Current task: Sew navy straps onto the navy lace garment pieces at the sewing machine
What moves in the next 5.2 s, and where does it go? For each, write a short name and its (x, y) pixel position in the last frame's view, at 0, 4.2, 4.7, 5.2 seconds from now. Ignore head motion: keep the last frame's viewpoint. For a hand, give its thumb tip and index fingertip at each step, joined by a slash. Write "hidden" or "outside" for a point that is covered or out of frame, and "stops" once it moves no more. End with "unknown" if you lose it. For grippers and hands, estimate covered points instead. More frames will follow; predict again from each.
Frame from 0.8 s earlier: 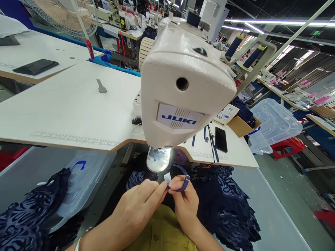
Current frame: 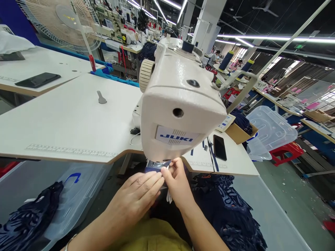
navy lace garment piece: hidden (229, 191) (168, 194) (151, 198)

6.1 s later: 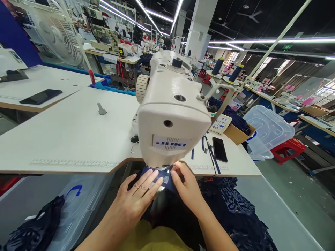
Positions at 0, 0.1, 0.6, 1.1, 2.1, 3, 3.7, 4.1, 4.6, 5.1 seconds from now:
navy lace garment piece: (161, 192) (161, 191) (163, 191) (163, 191) (161, 191) (148, 192) (165, 203) (164, 200) (161, 198) (161, 195)
navy strap with slider: (193, 153) (193, 153) (193, 153) (193, 153) (193, 153) (193, 153) (193, 153) (193, 153) (193, 153) (195, 146)
left hand: (152, 193)/(162, 181) (151, 195)/(163, 183) (155, 191)/(161, 178) (156, 189)/(161, 175) (156, 190)/(159, 176) (110, 184)/(113, 171) (143, 195)/(162, 181) (144, 192)/(161, 178) (141, 192)/(157, 177) (141, 193)/(160, 176)
right hand: (174, 173)/(172, 164) (175, 176)/(175, 164) (170, 171)/(164, 172) (169, 168)/(166, 175) (168, 169)/(164, 174) (171, 178)/(170, 181) (170, 167)/(170, 167) (171, 165)/(168, 165) (171, 161)/(170, 162) (195, 151)/(196, 152)

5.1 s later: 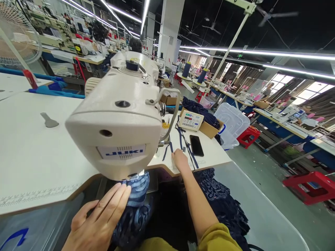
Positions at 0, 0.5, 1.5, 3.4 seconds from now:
navy lace garment piece: (133, 211) (134, 215) (135, 200) (141, 200)
navy strap with slider: (172, 148) (173, 158) (154, 166) hidden
left hand: (108, 216)/(130, 190) (114, 220)/(132, 204) (134, 214)/(137, 194) (141, 197)/(142, 183)
right hand: (173, 153)/(174, 153) (184, 175)/(179, 173) (144, 174)/(148, 174) (139, 170)/(136, 173)

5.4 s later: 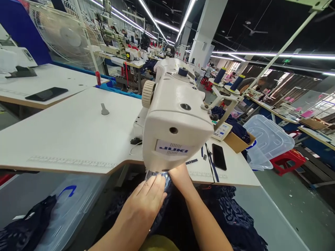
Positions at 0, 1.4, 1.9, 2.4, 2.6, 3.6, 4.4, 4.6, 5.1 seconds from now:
navy lace garment piece: (163, 194) hidden hidden (159, 218) (161, 227) (164, 227) (164, 224) (165, 213) (158, 224)
navy strap with slider: hidden (169, 166) (178, 175) (175, 187) (165, 196) (162, 208) (163, 207) (166, 205) (174, 199)
right hand: (165, 163)/(161, 161) (164, 159)/(161, 160) (218, 158)/(214, 163) (188, 184)/(183, 182) (167, 201)/(164, 198) (166, 208)/(160, 214) (167, 203)/(168, 196) (174, 199)/(169, 196) (164, 211)/(163, 207)

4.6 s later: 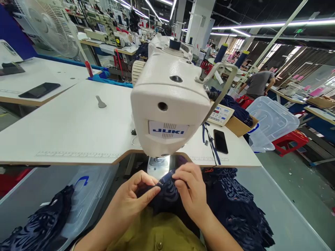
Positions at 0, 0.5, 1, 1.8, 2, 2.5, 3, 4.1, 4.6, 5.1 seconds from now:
navy lace garment piece: (167, 193) (162, 202) (162, 205) (160, 177) (163, 176) (164, 180) (165, 179) (163, 187) (179, 191) (172, 195)
navy strap with slider: (168, 186) (176, 181) (179, 185) (165, 162) (166, 163) (167, 164) (167, 163) (165, 168) (154, 165) hidden
left hand: (159, 187)/(153, 188) (159, 194)/(163, 191) (154, 205)/(162, 194) (149, 186)/(164, 177) (152, 184)/(166, 175) (160, 180)/(167, 173) (161, 179)/(166, 176) (161, 176)/(168, 168) (116, 188)/(124, 190) (154, 194)/(163, 188)
right hand: (175, 181)/(170, 179) (167, 192)/(166, 188) (168, 195)/(168, 192) (164, 166)/(166, 161) (170, 156)/(170, 157) (167, 152)/(163, 154) (166, 152)/(162, 152) (151, 186)/(148, 180) (189, 183)/(190, 190) (182, 173)/(169, 186)

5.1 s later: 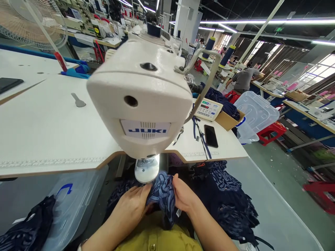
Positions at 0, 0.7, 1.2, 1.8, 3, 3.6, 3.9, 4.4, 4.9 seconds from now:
navy lace garment piece: (163, 195) (162, 190) (152, 217) (150, 187) (156, 182) (155, 181) (156, 180) (157, 177) (151, 182)
left hand: (144, 197)/(154, 190) (152, 199)/(160, 191) (149, 213)/(147, 207) (138, 186)/(151, 175) (139, 176)/(152, 165) (138, 177)/(151, 165) (138, 177)/(149, 165) (154, 177)/(153, 164) (141, 185)/(155, 170)
right hand: (173, 172)/(160, 186) (164, 172)/(160, 182) (152, 213)/(146, 212) (156, 173)/(149, 169) (162, 158)/(160, 157) (160, 159)/(161, 160) (160, 158)/(159, 159) (161, 156)/(162, 157) (160, 158)/(160, 158)

